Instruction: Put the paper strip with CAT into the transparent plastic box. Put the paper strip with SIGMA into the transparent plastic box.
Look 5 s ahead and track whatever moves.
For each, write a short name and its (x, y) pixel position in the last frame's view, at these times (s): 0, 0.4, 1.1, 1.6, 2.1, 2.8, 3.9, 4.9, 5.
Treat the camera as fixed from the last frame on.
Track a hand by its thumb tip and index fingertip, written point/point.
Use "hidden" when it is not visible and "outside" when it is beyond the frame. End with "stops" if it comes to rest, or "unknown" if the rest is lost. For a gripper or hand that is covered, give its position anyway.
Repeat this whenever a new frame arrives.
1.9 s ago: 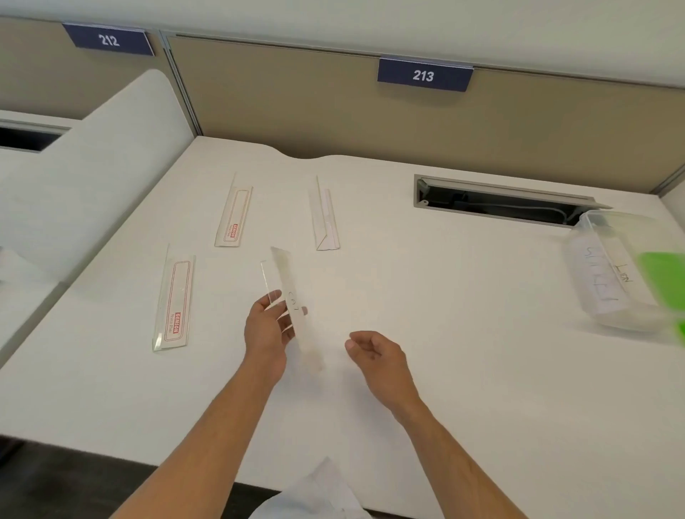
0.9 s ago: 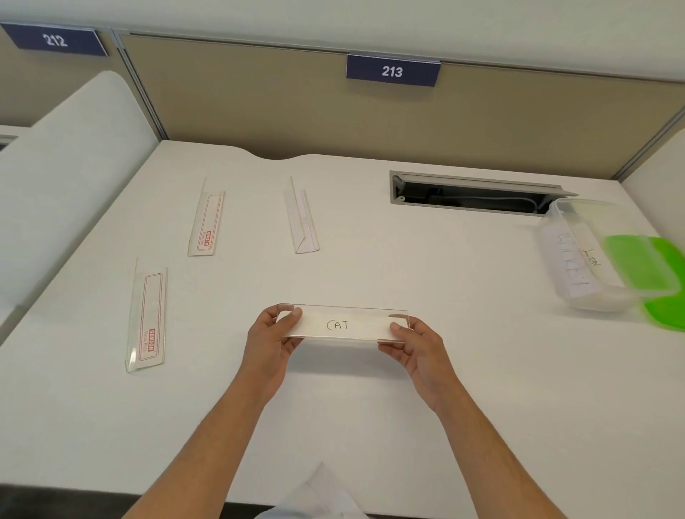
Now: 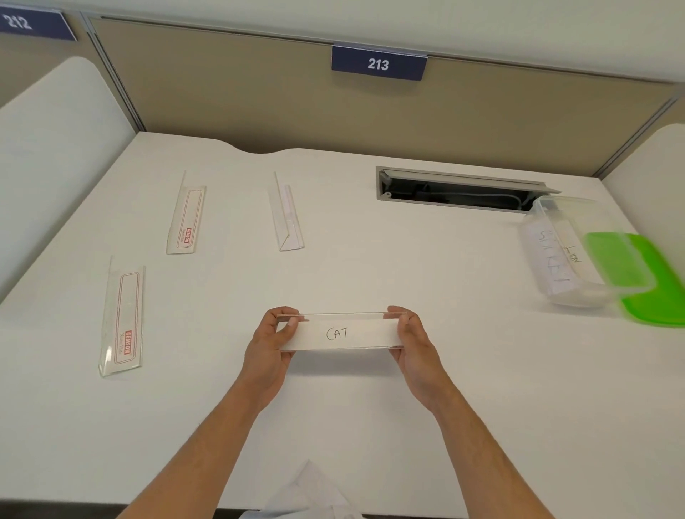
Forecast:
CAT paper strip in clear holder: (341, 332) (354, 334) (381, 334) (417, 334) (466, 328) (617, 256) (578, 251) stops
left hand: (297, 319)/(298, 314) (295, 308)/(314, 319) (327, 301)/(346, 311) (369, 297)/(389, 308) (402, 297)/(410, 299) (437, 323)/(425, 303) (438, 324)/(424, 302) stops
right hand: (400, 316)/(382, 317) (413, 322)/(398, 324) (442, 326)/(431, 325) (484, 332)/(472, 330) (539, 338)/(530, 334) outside (615, 273)/(628, 271) (493, 274)/(499, 260) (464, 286)/(469, 268)

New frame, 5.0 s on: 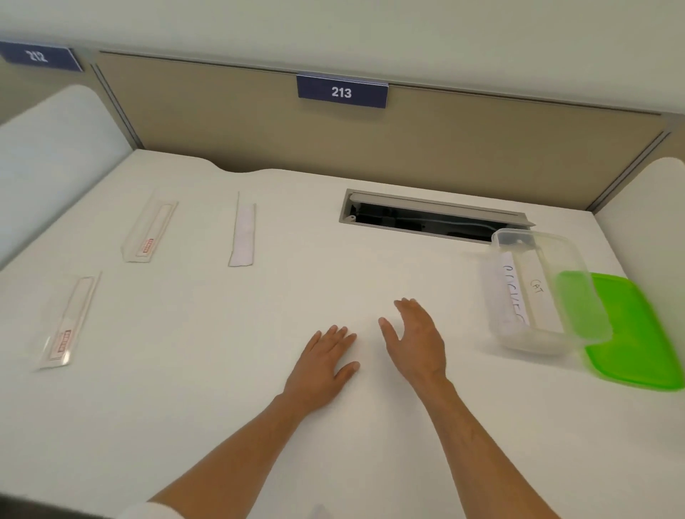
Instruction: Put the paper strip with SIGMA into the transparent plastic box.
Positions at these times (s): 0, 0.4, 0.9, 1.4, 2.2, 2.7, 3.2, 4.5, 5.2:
SIGMA paper strip in clear holder: (70, 319) (70, 319) (70, 319) (70, 319) (107, 310) (190, 309) (234, 316) (306, 356) (331, 367)
left hand: (356, 359)/(352, 330) (268, 362)/(271, 345) (160, 348)/(166, 339) (51, 333)/(46, 303) (82, 320)/(81, 304) (173, 334)/(167, 309) (223, 337)/(223, 319) (260, 368)/(270, 333) (289, 377)/(293, 346)
right hand: (386, 317)/(400, 299) (286, 341)/(308, 314) (216, 348)/(247, 318) (217, 345)/(245, 315) (219, 344)/(241, 328) (195, 337)/(200, 340) (222, 357)/(237, 346) (349, 363)/(352, 350) (373, 380)/(377, 365)

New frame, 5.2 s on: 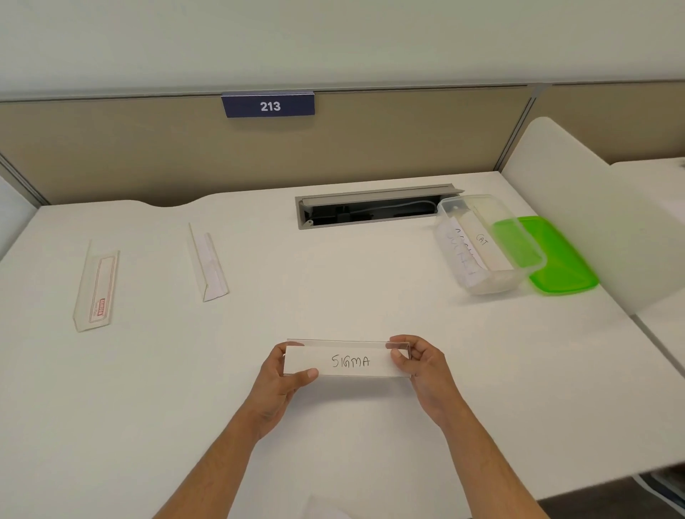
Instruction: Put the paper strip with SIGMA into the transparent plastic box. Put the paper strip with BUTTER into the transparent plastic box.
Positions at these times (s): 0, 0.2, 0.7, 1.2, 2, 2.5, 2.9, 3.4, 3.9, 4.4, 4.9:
SIGMA paper strip in clear holder: (348, 360) (360, 356) (402, 350) (460, 303) (506, 235) (490, 240) stops
left hand: (319, 379)/(307, 352) (330, 372)/(320, 345) (349, 345)/(340, 328) (365, 337)/(350, 317) (371, 339)/(352, 312) (372, 338)/(352, 313) (371, 337)/(351, 313) (370, 338)/(352, 311) (352, 355)/(341, 330) (252, 333)/(244, 319) (222, 288)/(210, 274)
right hand: (390, 356)/(389, 343) (401, 355)/(401, 342) (447, 359)/(447, 348) (503, 322)/(513, 312) (529, 240)/(542, 236) (513, 257)/(518, 244) (517, 254)/(515, 244) (444, 284)/(442, 277) (359, 325)/(361, 304) (298, 335)/(315, 305) (296, 336)/(314, 310)

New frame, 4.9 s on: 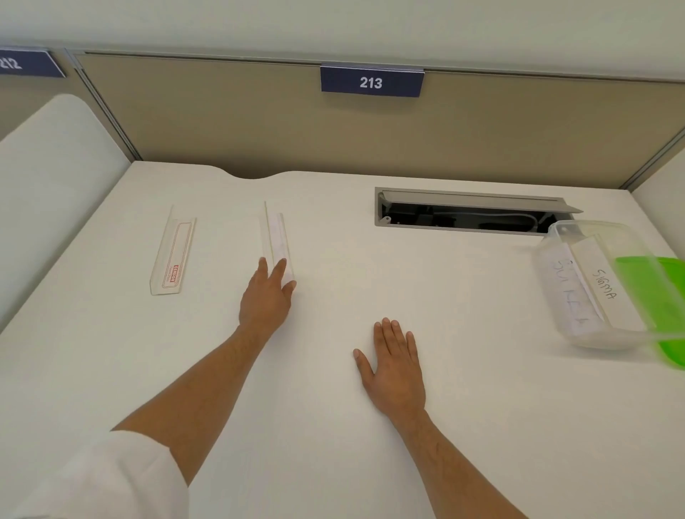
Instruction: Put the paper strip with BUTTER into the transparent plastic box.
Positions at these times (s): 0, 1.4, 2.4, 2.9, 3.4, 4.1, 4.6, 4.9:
BUTTER paper strip in clear holder: (277, 244) (327, 295) (390, 361) (399, 371) (407, 377) (480, 382) (629, 310) (656, 281)
left hand: (290, 280)/(279, 262) (323, 354)/(319, 340) (347, 343)/(350, 344) (359, 361)/(356, 354) (350, 357)/(363, 360) (404, 350)/(419, 351) (433, 373)/(417, 338) (433, 372)/(417, 340)
right hand: (359, 350)/(381, 323) (333, 346)/(333, 341) (438, 401)/(441, 365) (455, 383)/(454, 358) (467, 390)/(462, 368) (535, 405)/(539, 387) (663, 353)/(682, 353) (667, 309)/outside

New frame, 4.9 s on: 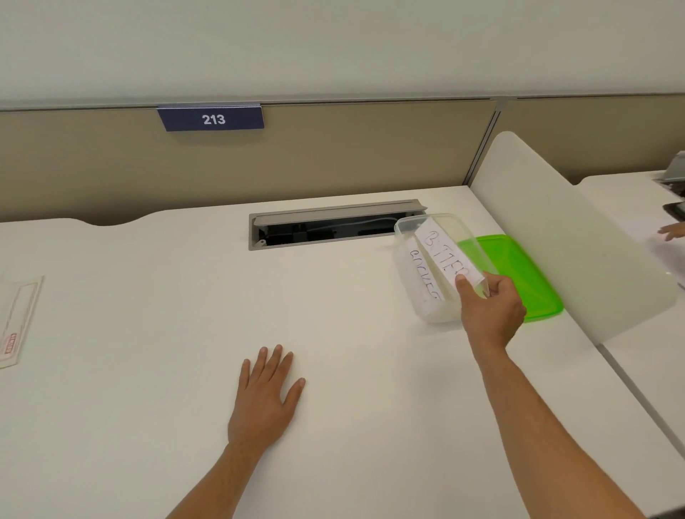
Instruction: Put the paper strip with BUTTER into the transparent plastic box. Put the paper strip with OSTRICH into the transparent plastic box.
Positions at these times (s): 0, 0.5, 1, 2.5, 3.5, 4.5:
BUTTER paper strip in clear holder: (448, 255) (426, 262) (422, 267) stops
OSTRICH paper strip in clear holder: (16, 321) (16, 321) (16, 321) (16, 321) (36, 324) (206, 343)
left hand: (299, 379)/(289, 352) (300, 379)/(289, 351) (299, 379)/(289, 350) (65, 387)/(51, 370) outside (173, 421)/(188, 399)
right hand: (462, 276)/(480, 281) (435, 285)/(453, 280) (447, 283)/(453, 283) (177, 384)/(210, 342) (180, 382)/(210, 341) (145, 407)/(168, 391)

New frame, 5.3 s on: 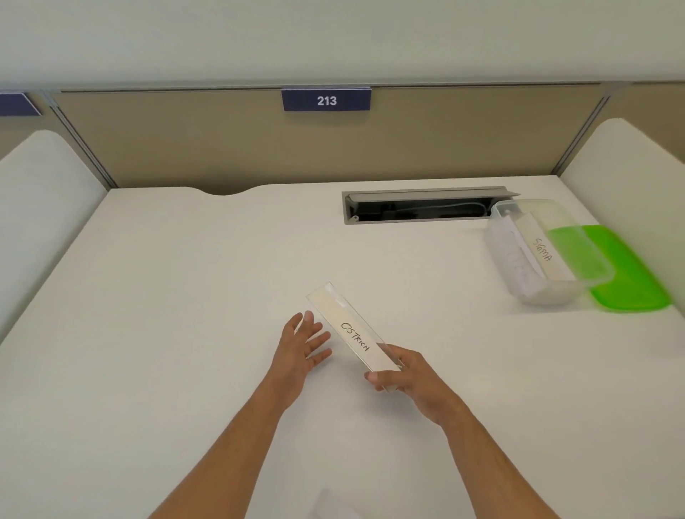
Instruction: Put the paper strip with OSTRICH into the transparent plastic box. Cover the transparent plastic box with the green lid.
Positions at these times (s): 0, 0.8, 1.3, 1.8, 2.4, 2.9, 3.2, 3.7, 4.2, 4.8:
OSTRICH paper strip in clear holder: (352, 334) (418, 350) (448, 348) (492, 340) (606, 274) (567, 236) (540, 241) (528, 250) stops
left hand: (313, 312)/(309, 315) (373, 350)/(366, 334) (403, 343)/(397, 328) (431, 313)/(435, 317) (477, 327)/(452, 300) (472, 320)/(455, 292) stops
right hand: (369, 380)/(361, 353) (452, 359)/(453, 347) (483, 358)/(483, 348) (530, 349)/(530, 342) (638, 295)/(651, 294) (578, 246)/(594, 250) (551, 252)/(566, 255) (557, 262)/(554, 271) (655, 263)/(642, 272) (623, 310)/(623, 314)

